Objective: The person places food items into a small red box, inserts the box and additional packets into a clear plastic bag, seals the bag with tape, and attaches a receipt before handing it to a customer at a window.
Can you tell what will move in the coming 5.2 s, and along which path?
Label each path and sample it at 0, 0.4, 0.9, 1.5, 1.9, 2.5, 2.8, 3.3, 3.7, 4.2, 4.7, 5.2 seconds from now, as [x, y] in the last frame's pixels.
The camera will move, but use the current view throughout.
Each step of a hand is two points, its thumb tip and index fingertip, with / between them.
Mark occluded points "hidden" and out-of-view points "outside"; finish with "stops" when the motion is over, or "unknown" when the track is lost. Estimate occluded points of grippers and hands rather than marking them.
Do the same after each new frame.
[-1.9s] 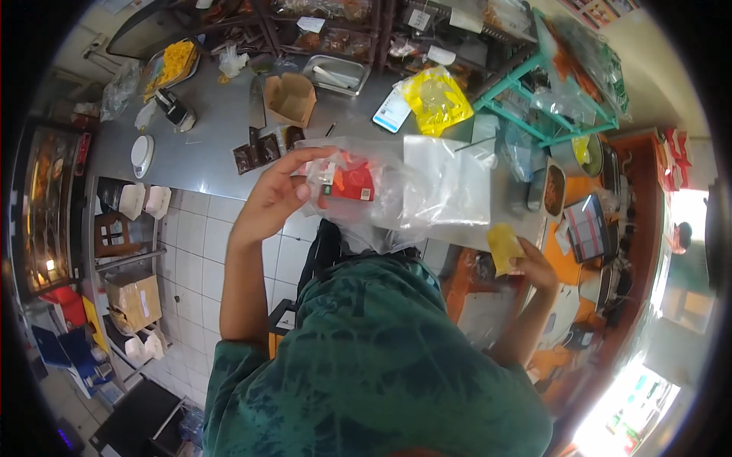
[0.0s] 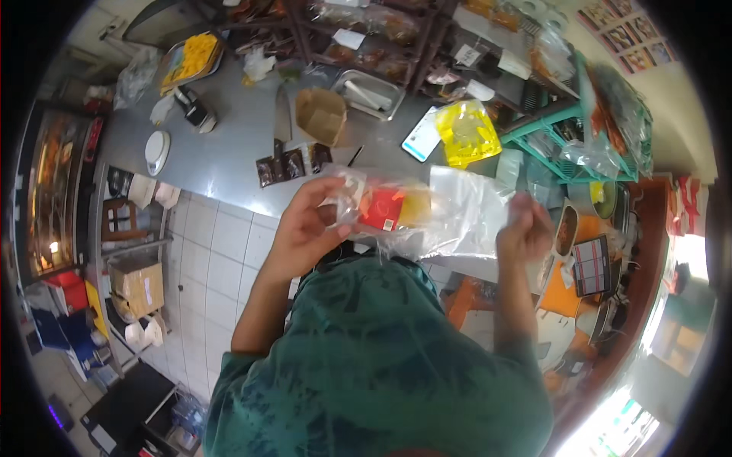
clear plastic bag with red food box: [383, 210] [368, 204] [379, 190] [396, 191] [375, 182] [390, 185] [384, 185] [425, 143] [477, 273] [367, 168] [337, 136] [325, 149]
small yellow food packet: [416, 208] [424, 198] [421, 204] hidden hidden [419, 196] [414, 191] hidden hidden hidden hidden hidden
left hand: [346, 219]/[340, 177] [335, 209]/[333, 170] [328, 176]/[337, 140] [388, 183]/[388, 163] [369, 193]/[373, 169] [380, 170]/[386, 158] [387, 180]/[388, 174] [380, 112]/[375, 104] [506, 230]/[522, 210] [391, 128]/[403, 120] [325, 129]/[315, 120] [311, 137]/[297, 145]
right hand: [493, 200]/[494, 200] [375, 195]/[382, 184] [472, 232]/[480, 224] [397, 203]/[407, 175] [394, 191]/[394, 172] [337, 205]/[337, 179] [404, 228]/[433, 204] [422, 198]/[415, 200] [414, 204]/[420, 169] [535, 337]/[538, 340] [534, 343]/[539, 350] [521, 347]/[532, 356]

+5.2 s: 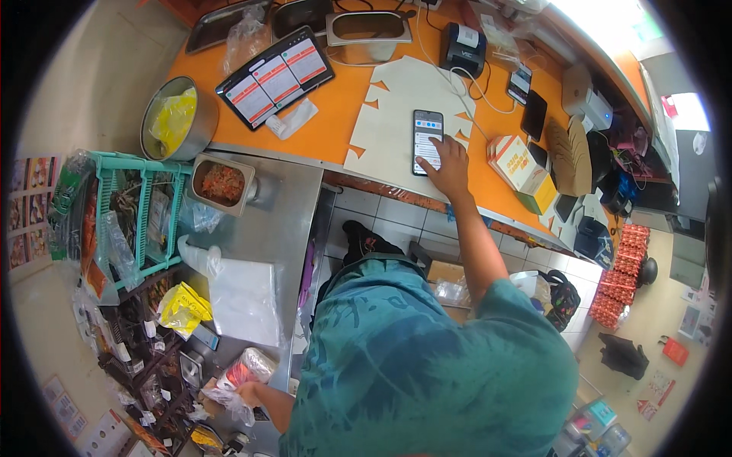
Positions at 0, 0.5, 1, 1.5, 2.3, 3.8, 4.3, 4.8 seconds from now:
clear plastic bag with red food box: [244, 374] [248, 373] [263, 360] [265, 370] [269, 368] [250, 373] [252, 377] [249, 380]
small yellow food packet: hidden hidden hidden [257, 347] [263, 343] [239, 350] [242, 354] [238, 359]
left hand: [236, 389]/[245, 394] [251, 379]/[251, 387] [259, 376]/[255, 373] [279, 381]/[269, 376] [284, 374]/[275, 369] [256, 374]/[253, 367] [265, 390]/[254, 388] [257, 389]/[252, 384]
right hand: [418, 161]/[436, 136] [424, 153]/[441, 134] [240, 290]/[235, 284] [227, 328]/[223, 325] [204, 323]/[201, 321] [260, 371]/[256, 369] [272, 383]/[263, 380] [250, 381]/[255, 381]

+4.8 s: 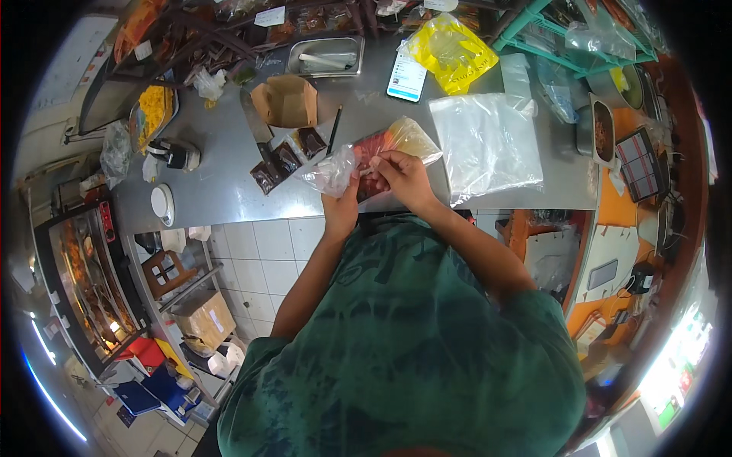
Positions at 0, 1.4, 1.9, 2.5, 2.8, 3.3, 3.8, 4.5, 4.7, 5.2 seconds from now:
white paper receipt: [618, 177] [618, 177] [618, 177] [617, 174] [614, 177] [594, 186] [568, 190] [585, 184] [594, 196] [593, 231]
left hand: [355, 171]/[355, 160] [360, 174]/[360, 164] [364, 178]/[356, 164] [381, 235]/[382, 235] [497, 218]/[494, 215] [622, 171]/[621, 170] [604, 169]/[598, 171] [615, 159]/[613, 166] [632, 168]/[629, 175] [640, 194]/[636, 203]
right hand: [377, 161]/[373, 167] [382, 158]/[378, 154] [372, 174]/[373, 171] [619, 168]/[619, 172] [616, 175]/[619, 179] [597, 218]/[601, 211] [614, 152]/[608, 147] [633, 166]/[636, 160] [638, 188]/[647, 180] [643, 209]/[650, 214]

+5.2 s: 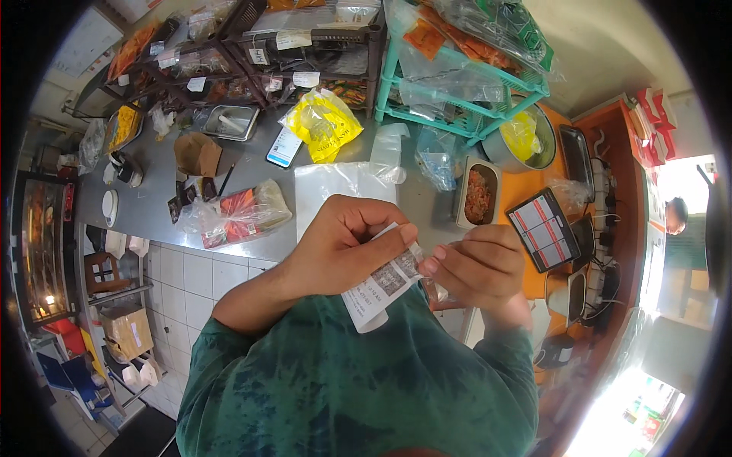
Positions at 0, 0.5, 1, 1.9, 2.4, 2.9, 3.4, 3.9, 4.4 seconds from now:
white paper receipt: [382, 286] [388, 308] [396, 318] [402, 280] [387, 273] [395, 294] [402, 288] [393, 268] [370, 256]
left hand: [407, 235]/[408, 247] [416, 259]/[419, 272] [424, 268]/[425, 286] [411, 241]/[411, 250] [393, 220]/[395, 233] [405, 230]/[411, 249] [405, 230]/[414, 249] [410, 263]/[393, 199] [388, 244]/[367, 192]
right hand: [436, 258]/[428, 259] [444, 284]/[441, 286] [446, 299]/[449, 301] [425, 280]/[433, 214] [421, 241]/[427, 228] [449, 260]/[448, 249] [464, 237]/[447, 227] [445, 214]/[430, 205] [505, 156]/[503, 142]

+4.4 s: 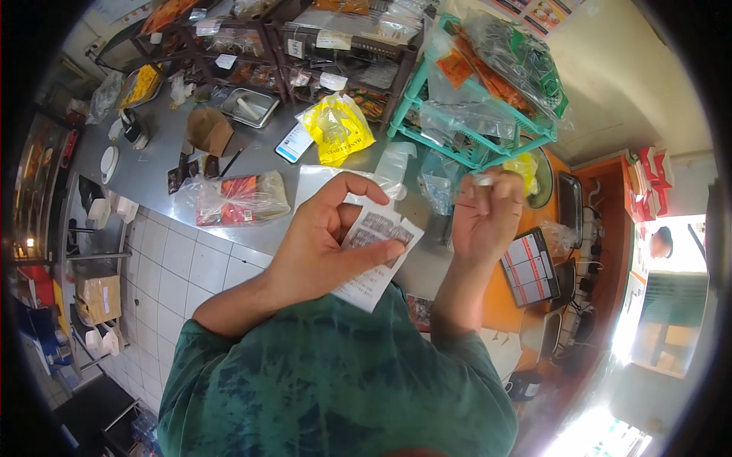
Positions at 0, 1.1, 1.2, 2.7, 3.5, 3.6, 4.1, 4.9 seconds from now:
white paper receipt: [375, 257] [120, 192] [117, 194] [120, 184] [125, 182] [126, 178] [125, 182] [142, 159]
left hand: [394, 249]/[383, 197] [126, 180]/[128, 170] [123, 181]/[127, 168] [128, 163]/[134, 159] [132, 162]/[139, 156] [132, 158]/[139, 148] [121, 178]/[131, 165] [140, 162]/[143, 159]
right hand: [510, 188]/[510, 177] [195, 146]/[208, 135] [172, 143]/[182, 137] [188, 134]/[196, 128] [198, 128]/[210, 115] [188, 120]/[197, 103] [148, 127]/[152, 132] [151, 136]/[150, 141]

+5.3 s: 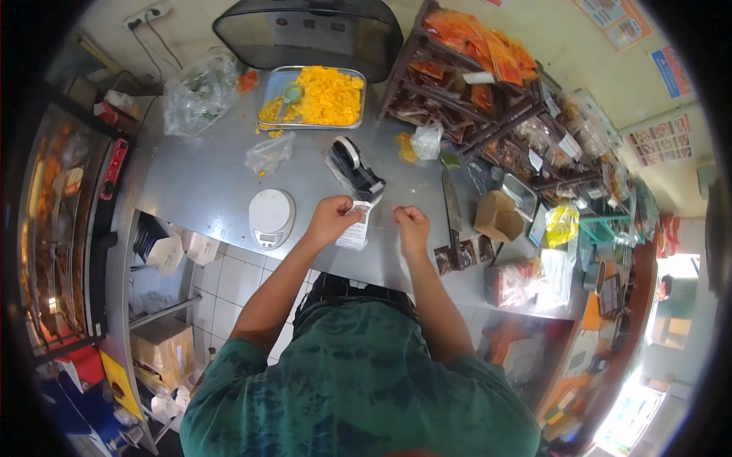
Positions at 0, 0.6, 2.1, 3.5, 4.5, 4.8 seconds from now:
clear plastic bag with red food box: [516, 282] [516, 282] [526, 282] [524, 279] [558, 294] [608, 310]
small yellow food packet: hidden hidden hidden [531, 268] [563, 283] [609, 303]
white paper receipt: [355, 226] [481, 308] [512, 296] [510, 302] [537, 315] [584, 326]
left hand: [359, 215]/[358, 217] [493, 306]/[494, 300] [509, 288]/[503, 291] [505, 295]/[504, 286] [538, 284]/[530, 278] [593, 292]/[586, 284]
right hand: [394, 210]/[397, 217] [509, 303]/[519, 306] [524, 271]/[520, 270] [534, 248]/[535, 237] [564, 284]/[553, 281] [609, 308]/[601, 301]

